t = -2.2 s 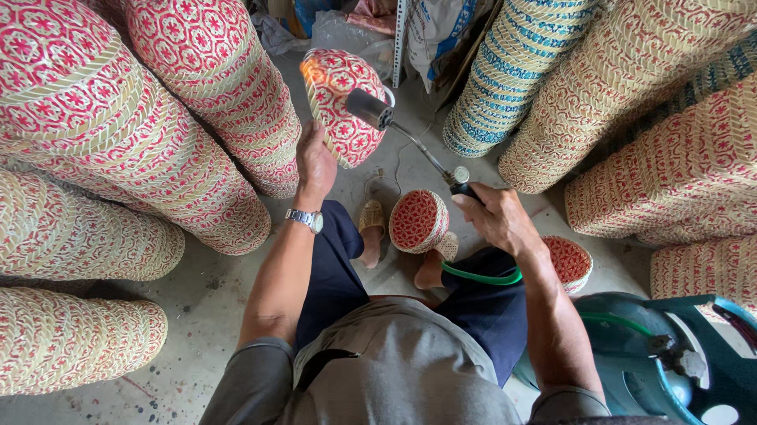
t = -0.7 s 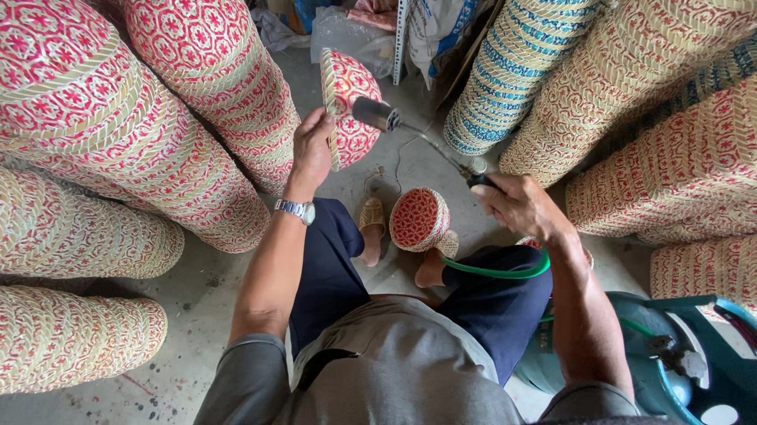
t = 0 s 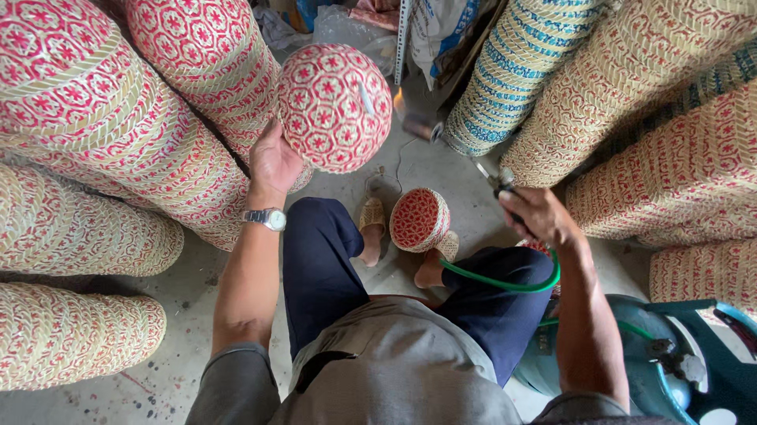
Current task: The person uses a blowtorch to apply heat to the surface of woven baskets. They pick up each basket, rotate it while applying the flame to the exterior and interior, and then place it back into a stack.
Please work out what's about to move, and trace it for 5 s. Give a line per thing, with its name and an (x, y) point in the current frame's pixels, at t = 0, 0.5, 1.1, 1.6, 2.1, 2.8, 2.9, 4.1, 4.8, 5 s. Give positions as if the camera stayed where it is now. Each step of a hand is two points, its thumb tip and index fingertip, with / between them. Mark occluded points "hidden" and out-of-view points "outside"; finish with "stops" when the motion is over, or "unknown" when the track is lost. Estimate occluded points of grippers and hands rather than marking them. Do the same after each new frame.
blowtorch with green hose: (475, 163) (461, 157) (446, 131) (476, 105) (469, 131) (403, 163) (390, 173) (447, 189) (449, 157) (456, 148)
red patterned woven basket with loop: (335, 107) (322, 101) (369, 126) (421, 191) (409, 184) (365, 116) (368, 118) (344, 99) (382, 124) (385, 127)
left hand: (278, 122)/(291, 108) (341, 148)/(345, 135) (372, 192)/(383, 180) (421, 190)/(407, 149) (362, 175)/(365, 169) (341, 168)/(332, 153) (342, 166)/(332, 153) (323, 150)/(313, 137) (339, 150)/(336, 137) (344, 152)/(343, 140)
right hand: (500, 195)/(504, 215) (490, 201)/(500, 222) (455, 174)/(465, 184) (472, 173)/(485, 176) (479, 193)/(488, 197) (425, 209)/(438, 206) (422, 214)/(434, 210) (472, 232)/(479, 246) (471, 205)/(475, 216) (465, 200)/(470, 210)

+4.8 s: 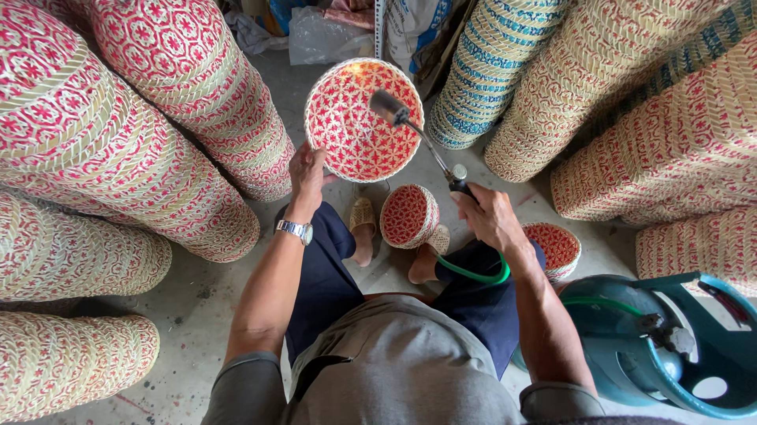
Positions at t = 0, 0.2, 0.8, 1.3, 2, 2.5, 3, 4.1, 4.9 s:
blowtorch with green hose: (432, 149) (438, 139) (421, 145) (416, 148) (467, 110) (463, 130) (417, 182) (482, 152) (464, 153)
red patterned woven basket with loop: (364, 120) (367, 123) (379, 130) (368, 144) (412, 200) (397, 190) (337, 120) (199, 9) (151, 34)
left hand: (323, 148)/(320, 136) (328, 150)/(326, 138) (332, 150)/(338, 144) (322, 147)/(326, 141) (363, 186)/(339, 158) (352, 172)/(355, 170) (319, 166)/(302, 150) (196, 45)/(158, 20) (174, 85)/(126, 30)
right hand: (457, 195)/(462, 206) (450, 190)/(456, 200) (443, 197)/(450, 204) (451, 195)/(458, 210) (457, 179)/(475, 178) (472, 184)/(477, 193) (445, 221)/(455, 218) (486, 198)/(481, 219) (472, 204)/(468, 224)

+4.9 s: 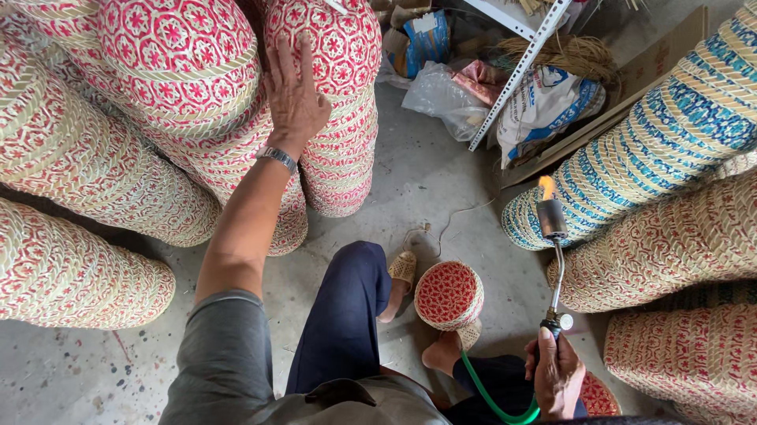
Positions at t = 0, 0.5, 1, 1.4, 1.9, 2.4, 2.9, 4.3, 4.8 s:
blowtorch with green hose: (558, 274) (549, 275) (545, 270) (550, 274) (547, 261) (525, 254) (506, 267) (529, 265) (563, 258)
red patterned woven basket with loop: (448, 295) (448, 295) (448, 295) (448, 295) (446, 296) (451, 295) (478, 310) (457, 287) (473, 185)
left hand: (317, 90)/(307, 33) (340, 10)/outside unknown
right hand: (546, 330)/(531, 346) (538, 330)/(525, 348) (537, 322)/(525, 340) (529, 318)/(531, 333) (528, 305)/(532, 314) (510, 304)/(521, 310) (471, 307)/(505, 309) (513, 302)/(515, 313) (561, 312)/(560, 322)

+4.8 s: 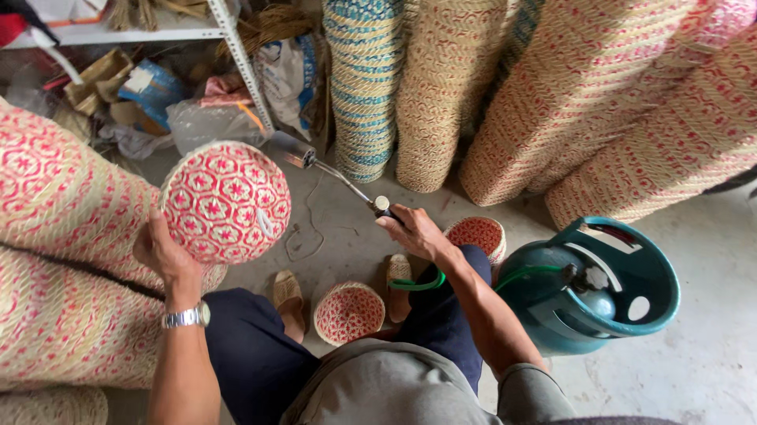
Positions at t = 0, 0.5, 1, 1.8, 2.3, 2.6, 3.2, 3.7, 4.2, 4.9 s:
blowtorch with green hose: (351, 188) (341, 197) (336, 226) (328, 184) (323, 195) (339, 193) (309, 192) (345, 207) (338, 178) (342, 166)
red patterned woven basket with loop: (226, 203) (162, 185) (157, 189) (165, 207) (176, 200) (177, 200) (194, 198) (186, 189) (195, 197) (164, 183)
left hand: (155, 214)/(170, 225) (100, 215)/(120, 189) (96, 211)/(117, 188) (123, 187)/(136, 214) (155, 196)/(169, 217) (149, 207)/(165, 206) (186, 208)/(199, 206) (158, 214)/(167, 196) (193, 198)/(205, 204) (234, 229)/(237, 227)
right hand: (379, 223)/(392, 228) (382, 239)/(397, 252) (381, 246)/(398, 259) (375, 220)/(393, 231) (373, 221)/(388, 229) (381, 223)/(398, 235) (354, 227)/(372, 232) (385, 231)/(401, 246) (386, 200)/(402, 217) (384, 195)/(400, 207)

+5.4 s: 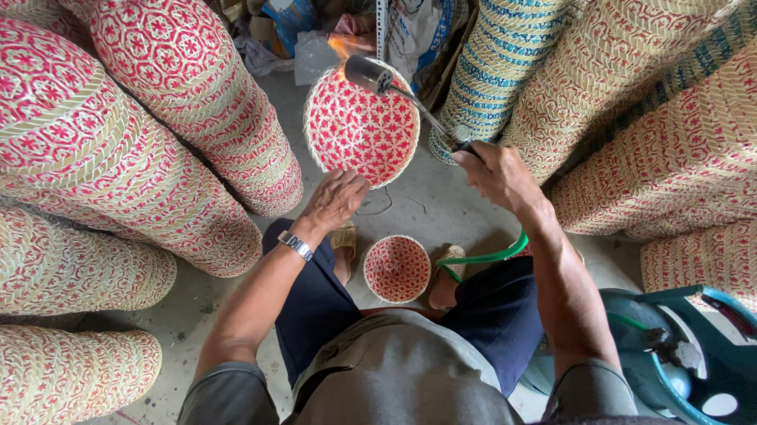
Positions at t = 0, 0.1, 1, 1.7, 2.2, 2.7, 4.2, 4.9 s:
blowtorch with green hose: (428, 118) (433, 118) (466, 113) (393, 178) (382, 172) (433, 175) (424, 173) (452, 164)
red patterned woven basket with loop: (362, 123) (359, 120) (412, 194) (349, 143) (356, 145) (333, 134) (324, 112) (334, 124)
left hand: (355, 190)/(360, 185) (355, 189)/(361, 183) (386, 183)/(361, 147) (332, 189)/(330, 176) (339, 189)/(325, 174) (322, 184)/(301, 165) (321, 170)/(290, 154) (298, 157)/(295, 151)
right hand: (463, 157)/(471, 170) (465, 167)/(473, 180) (460, 179)/(477, 183) (423, 217)/(430, 214) (412, 215)/(422, 211) (452, 216)/(461, 234) (447, 218)/(460, 221) (479, 202)/(490, 218)

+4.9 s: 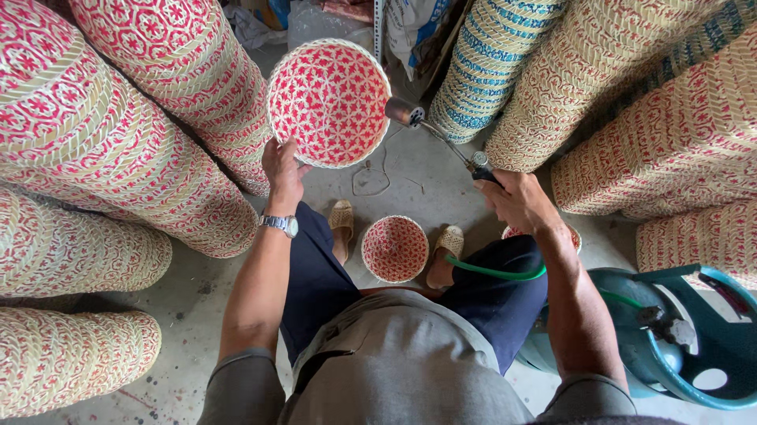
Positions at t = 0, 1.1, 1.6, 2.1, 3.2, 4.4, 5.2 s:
blowtorch with green hose: (451, 144) (470, 153) (467, 155) (461, 135) (482, 122) (473, 139) (462, 136)
red patterned woven basket with loop: (329, 104) (336, 91) (338, 115) (351, 128) (260, 27) (147, 12) hidden
left hand: (292, 139)/(289, 132) (295, 56)/(292, 42) (339, 79)/(335, 60) (322, 112)/(327, 104) (202, 74)/(207, 60) (161, 2)/outside (410, 270)/(403, 256)
right hand: (478, 183)/(489, 199) (507, 200)/(513, 226) (500, 200)/(507, 224) (499, 179)/(504, 203) (501, 185)/(494, 194) (492, 191)/(483, 196) (471, 185)/(472, 196)

